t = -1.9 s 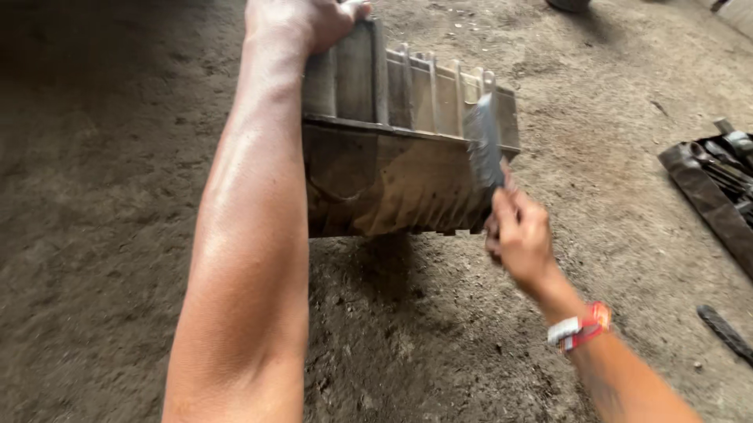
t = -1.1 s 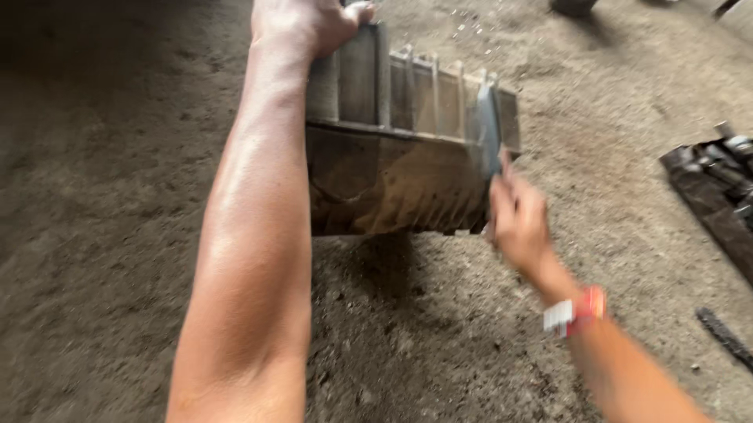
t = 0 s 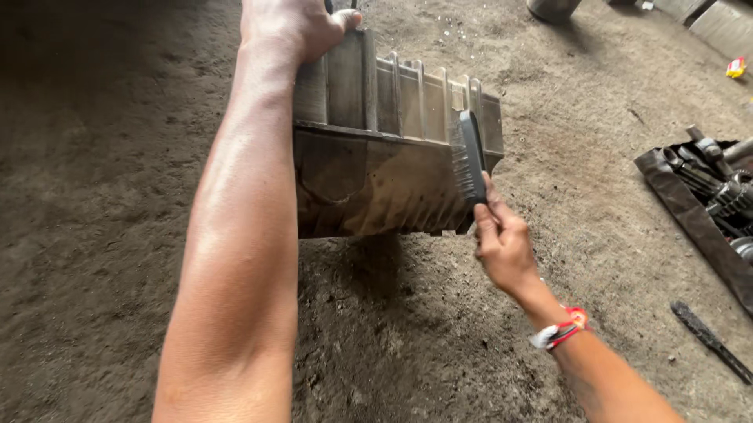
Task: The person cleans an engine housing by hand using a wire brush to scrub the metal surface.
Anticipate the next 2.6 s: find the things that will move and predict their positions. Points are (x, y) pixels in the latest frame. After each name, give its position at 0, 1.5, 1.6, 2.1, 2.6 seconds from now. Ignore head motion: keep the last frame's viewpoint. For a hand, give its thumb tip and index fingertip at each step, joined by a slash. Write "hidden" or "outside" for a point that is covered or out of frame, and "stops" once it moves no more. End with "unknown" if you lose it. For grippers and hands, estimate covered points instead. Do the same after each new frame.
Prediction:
wire brush with dark handle: (474, 176) (480, 98) (480, 162) (473, 170) (471, 105)
left hand: (358, 15)/(325, 13) outside/(341, 7) (358, 5)/(335, 7) (363, 25)/(323, 14) (365, 23)/(329, 23)
right hand: (478, 186)/(479, 147) (478, 130)/(486, 97) (472, 183)/(485, 146) (471, 192)/(478, 151) (472, 124)/(480, 88)

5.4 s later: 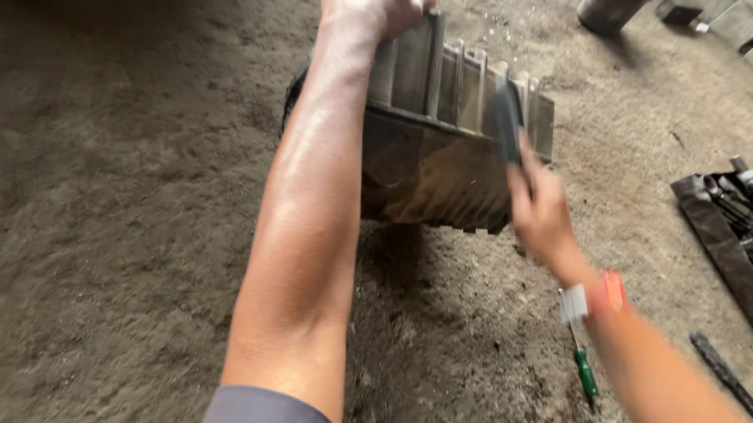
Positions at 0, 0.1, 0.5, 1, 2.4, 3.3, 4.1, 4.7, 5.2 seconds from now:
wire brush with dark handle: (511, 141) (506, 71) (508, 66) (510, 77) (508, 119) (496, 63) (516, 97) (506, 164) (507, 138)
right hand: (511, 156)/(517, 112) (507, 109)/(516, 71) (507, 106)/(520, 68) (504, 119)/(519, 77) (503, 148)/(505, 109) (499, 104)/(500, 75) (516, 129)/(525, 93) (510, 171)/(517, 125) (508, 157)/(517, 114)

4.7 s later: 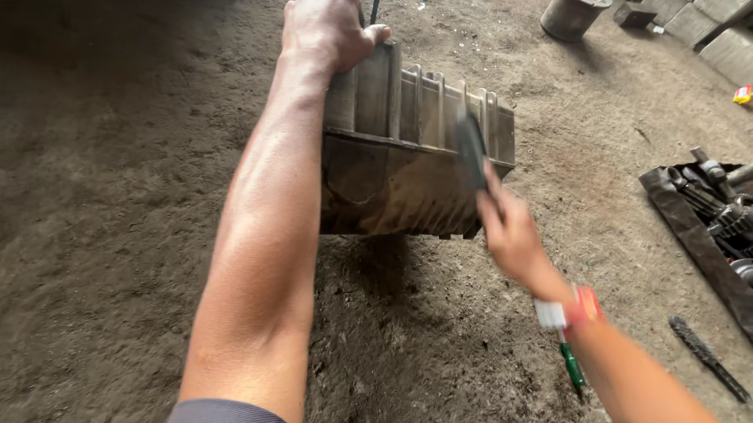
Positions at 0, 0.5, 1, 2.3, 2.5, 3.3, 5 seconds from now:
wire brush with dark handle: (476, 170) (477, 146) (465, 96) (468, 86) (467, 117) (608, 305) (554, 293)
ribbed metal engine housing: (392, 147) (391, 141) (388, 146) (391, 141) (390, 161) (414, 175) (414, 175)
left hand: (385, 29)/(354, 28) (382, 20)/(360, 21) (383, 31)/(352, 28) (381, 26)/(347, 20) (385, 51)/(347, 51) (391, 50)/(355, 54) (392, 49)/(348, 32)
right hand: (480, 177)/(484, 133) (479, 163)/(485, 122) (469, 132)/(475, 96) (467, 125)/(476, 88) (465, 147)/(477, 109) (603, 341)/(615, 302) (501, 305)/(508, 281)

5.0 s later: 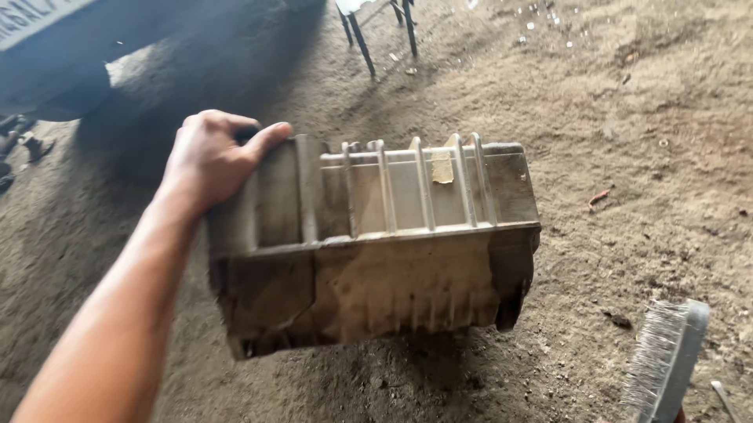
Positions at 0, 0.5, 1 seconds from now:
wire brush with dark handle: (671, 376) (673, 353) hidden
left hand: (286, 133)/(256, 129) (293, 133)/(264, 126) (290, 134)/(270, 134)
right hand: (571, 388)/(586, 349) (538, 376)/(551, 338) unknown

